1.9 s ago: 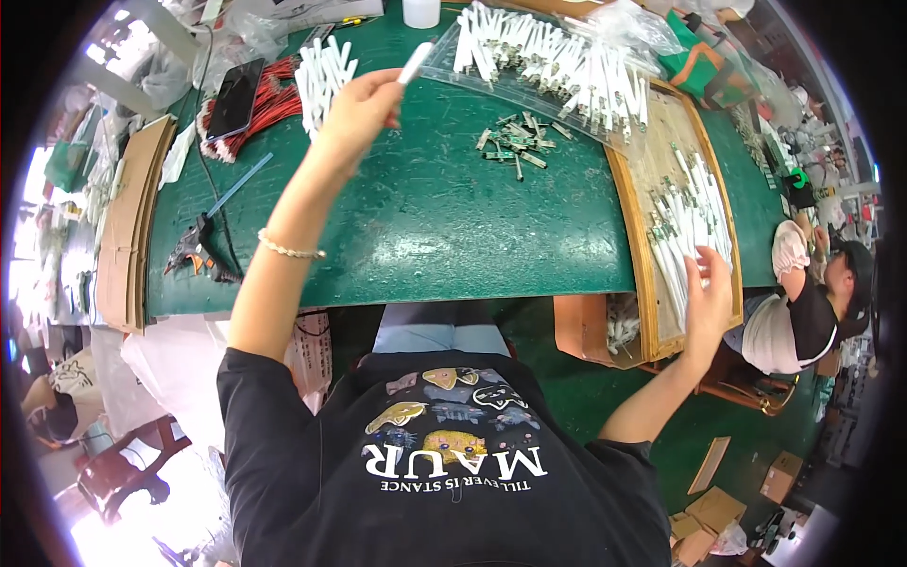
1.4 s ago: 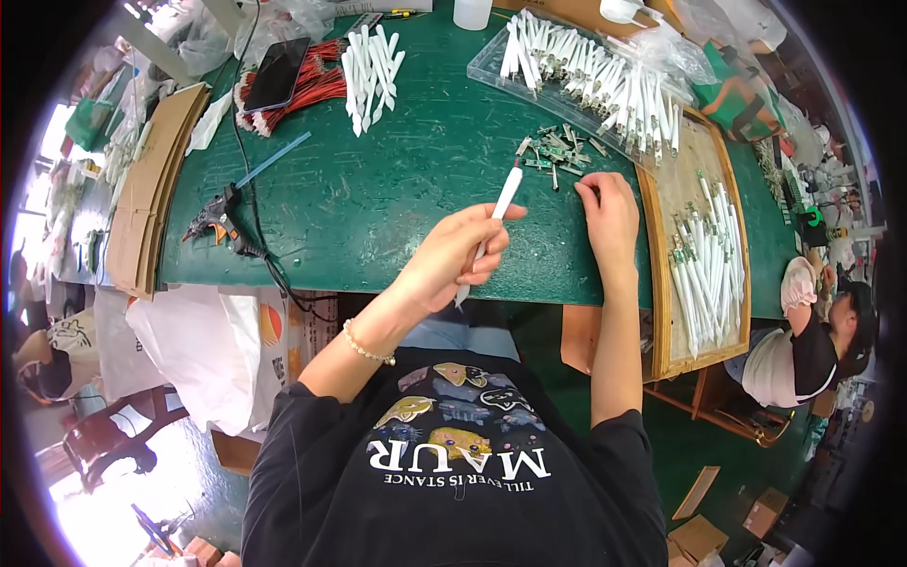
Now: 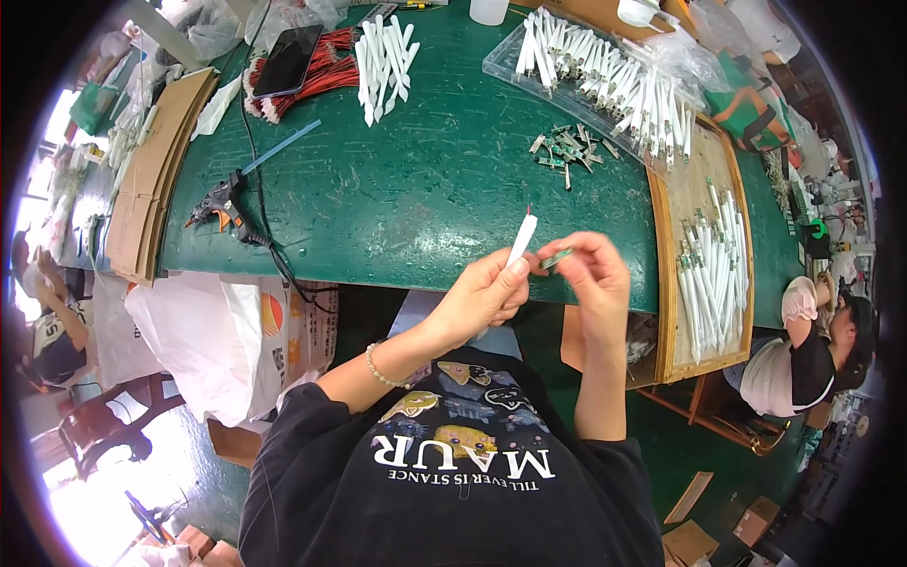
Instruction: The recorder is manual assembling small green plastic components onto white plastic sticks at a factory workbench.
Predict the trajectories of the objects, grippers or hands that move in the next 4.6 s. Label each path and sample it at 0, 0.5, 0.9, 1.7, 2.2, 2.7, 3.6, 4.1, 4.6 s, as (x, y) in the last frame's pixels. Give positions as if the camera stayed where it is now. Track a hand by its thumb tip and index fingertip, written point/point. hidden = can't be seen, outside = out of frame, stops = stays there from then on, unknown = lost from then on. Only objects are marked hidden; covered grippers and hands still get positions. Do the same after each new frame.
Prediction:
white plastic stick: (506, 272) (513, 280) (514, 282) (523, 280) (532, 277) (532, 279) (549, 301) (704, 295) hidden
small green circuit board: (557, 258) (567, 218) (561, 226) (564, 229) (579, 233) (580, 241) (579, 237) hidden hidden
left hand: (523, 260)/(537, 280) (527, 272)/(541, 288) (528, 274)/(541, 291) (537, 269)/(546, 288) (546, 270)/(559, 280) (547, 274)/(558, 280) (568, 296)/(571, 276) (496, 183)/(498, 159) (425, 45)/(402, 31)
right hand: (563, 256)/(561, 241) (572, 218)/(567, 197) (565, 225)/(562, 205) (590, 234)/(565, 216) (618, 227)/(593, 229) (614, 229)/(587, 238) (587, 251)/(586, 226) (717, 262)/(717, 238) (672, 240)/(681, 216)

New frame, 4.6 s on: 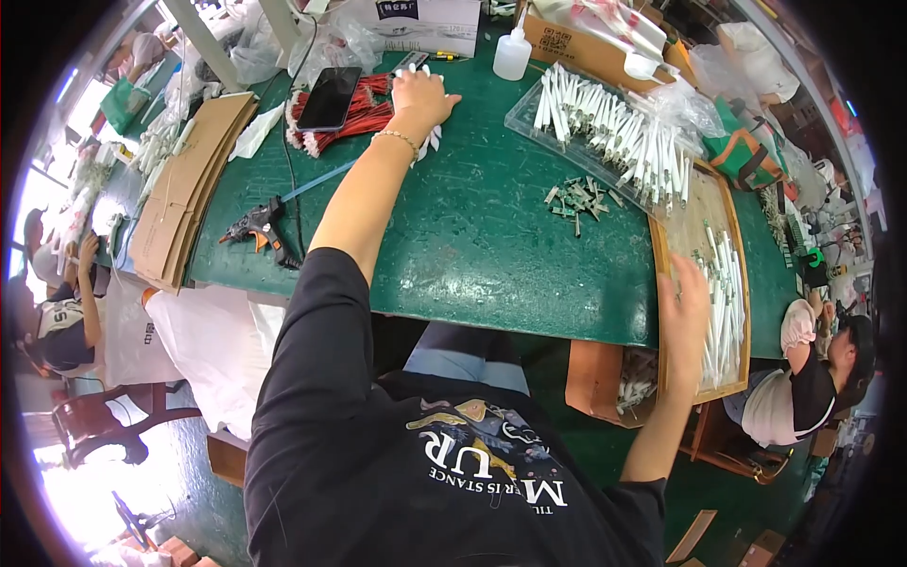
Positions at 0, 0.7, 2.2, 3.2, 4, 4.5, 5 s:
bunch of white plastic sticks: (418, 106) (431, 143) (430, 156) stops
white plastic stick: hidden hidden (499, 286) (515, 317) stops
small green circuit board: hidden (586, 234) (546, 298) (564, 285) (564, 286) (559, 287) (555, 284)
left hand: (457, 96)/(436, 80) (478, 167)/(467, 152) (533, 282)/(525, 295) (538, 318)/(538, 308) stops
right hand: (672, 281)/(680, 259) (598, 239)/(603, 230) (547, 308)/(551, 293) (566, 287)/(567, 270) (565, 289)/(565, 274) (562, 288)/(561, 275) (557, 290)/(560, 271)

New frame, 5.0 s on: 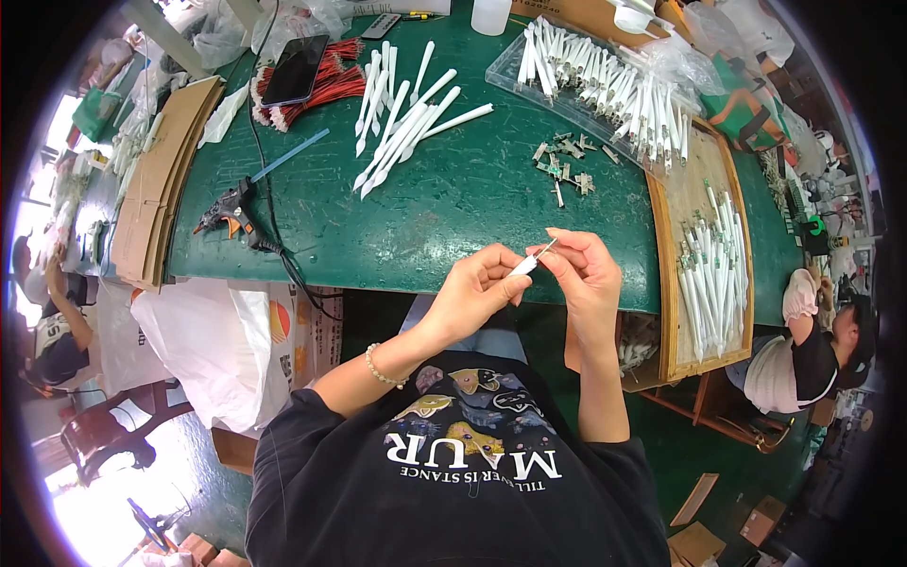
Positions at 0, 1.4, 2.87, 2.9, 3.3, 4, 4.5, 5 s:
left hand: (527, 281)/(525, 276) (526, 274)/(522, 271) (531, 280)/(542, 269) (531, 280)/(541, 270) (534, 280)/(545, 266) (533, 283)/(536, 272) (530, 280)/(534, 273) (531, 277)/(537, 265)
right hand: (549, 254)/(551, 234) (549, 252)/(548, 232) (546, 250)/(517, 250) (545, 250)/(516, 251) (548, 253)/(524, 260) (551, 248)/(527, 262) (546, 247)/(524, 261) (567, 232)/(540, 240)

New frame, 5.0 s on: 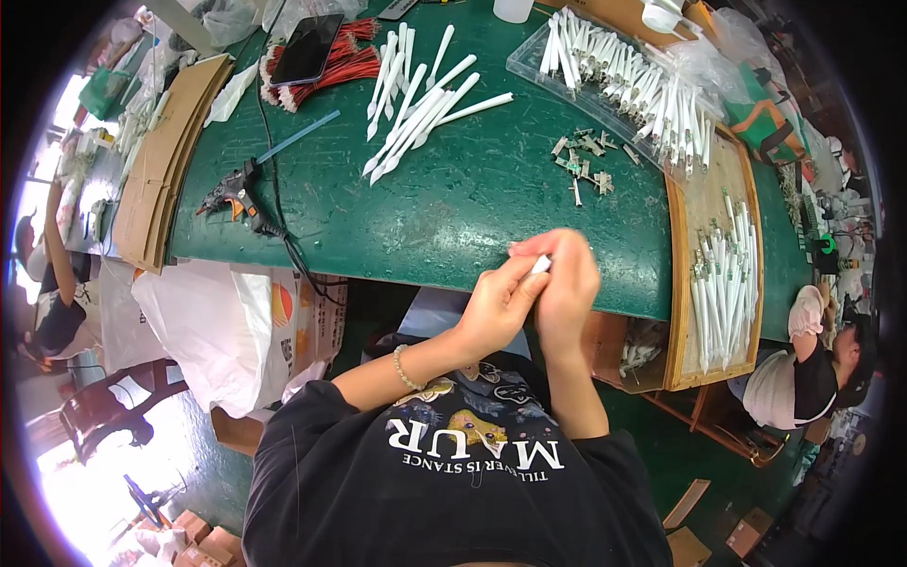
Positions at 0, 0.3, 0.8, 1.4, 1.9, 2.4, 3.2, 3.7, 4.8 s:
white plastic stick: (527, 281) (520, 280) (524, 284) (526, 284) (524, 283) (523, 278) (527, 298) (510, 360) hidden
small green circuit board: hidden (582, 233) (557, 256) (553, 256) (554, 253) (550, 247) (553, 258) (532, 304) hidden
left hand: (543, 278)/(549, 266) (542, 271)/(553, 261) (543, 281)/(546, 262) (544, 283)/(547, 261) (543, 281)/(548, 264) (543, 275)/(552, 270) (541, 290)/(554, 280) (529, 332)/(538, 338) (451, 113)/(448, 102)
right hand: (584, 235)/(555, 241) (605, 221)/(583, 206) (568, 233)/(564, 222) (560, 239)/(560, 231) (567, 246)/(555, 239) (583, 247)/(558, 244) (582, 267)/(561, 243) (541, 336)/(539, 306) (740, 314)/(748, 307)

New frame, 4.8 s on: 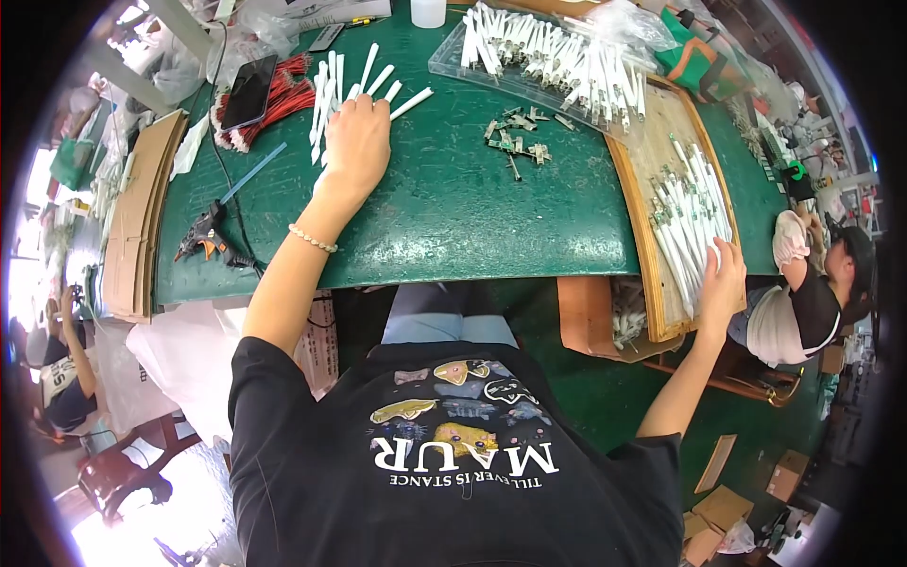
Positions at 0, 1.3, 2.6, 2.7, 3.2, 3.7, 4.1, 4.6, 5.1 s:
pair of white plastic sticks: hidden (477, 222) (486, 260) (486, 260) (492, 261) (489, 256) (488, 257) (499, 258) (502, 261)
small green circuit board: hidden (506, 221) (532, 195) (533, 194) (533, 199) (526, 203) (523, 209) (539, 217) (538, 221)
left hand: (385, 122)/(380, 113) (491, 231)/(499, 239) (492, 266)/(500, 241) (493, 265)/(501, 241) (498, 265)/(511, 244) (505, 245)/(521, 245) (504, 250)/(517, 248) (514, 254)/(523, 245) (519, 258)/(526, 243)
right hand: (713, 249)/(719, 241) (510, 228)/(501, 218) (533, 193)/(532, 175) (533, 193)/(532, 175) (534, 198)/(531, 180) (551, 195)/(533, 189) (555, 204)/(531, 202) (559, 207)/(543, 207) (552, 210)/(529, 205)

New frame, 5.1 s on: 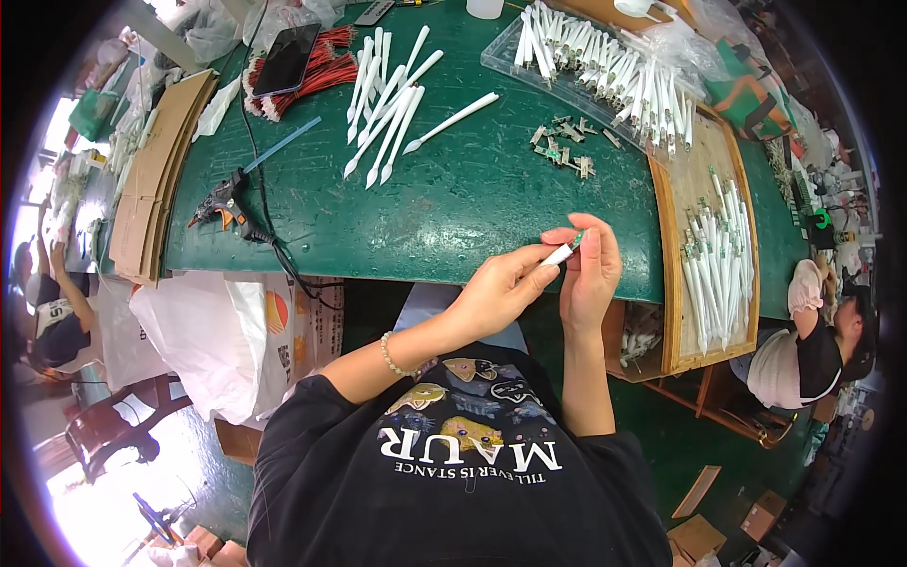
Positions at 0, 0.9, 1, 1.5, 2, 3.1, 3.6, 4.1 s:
small green circuit board: (578, 240) (572, 258) (571, 255) (567, 250) (566, 241) hidden hidden hidden
left hand: (553, 274)/(561, 259) (544, 281)/(555, 255) (544, 281)/(554, 256) (544, 275)/(560, 279) (541, 265)/(558, 278) (551, 264)/(562, 260) (551, 252)/(564, 253) (550, 249)/(561, 252)
right hand: (594, 230)/(571, 221) (588, 250)/(570, 237) (587, 247)/(569, 236) (595, 241)/(571, 238) (589, 237)/(566, 227) (574, 239)/(546, 248) (576, 217)/(544, 228) (574, 216)/(545, 229)

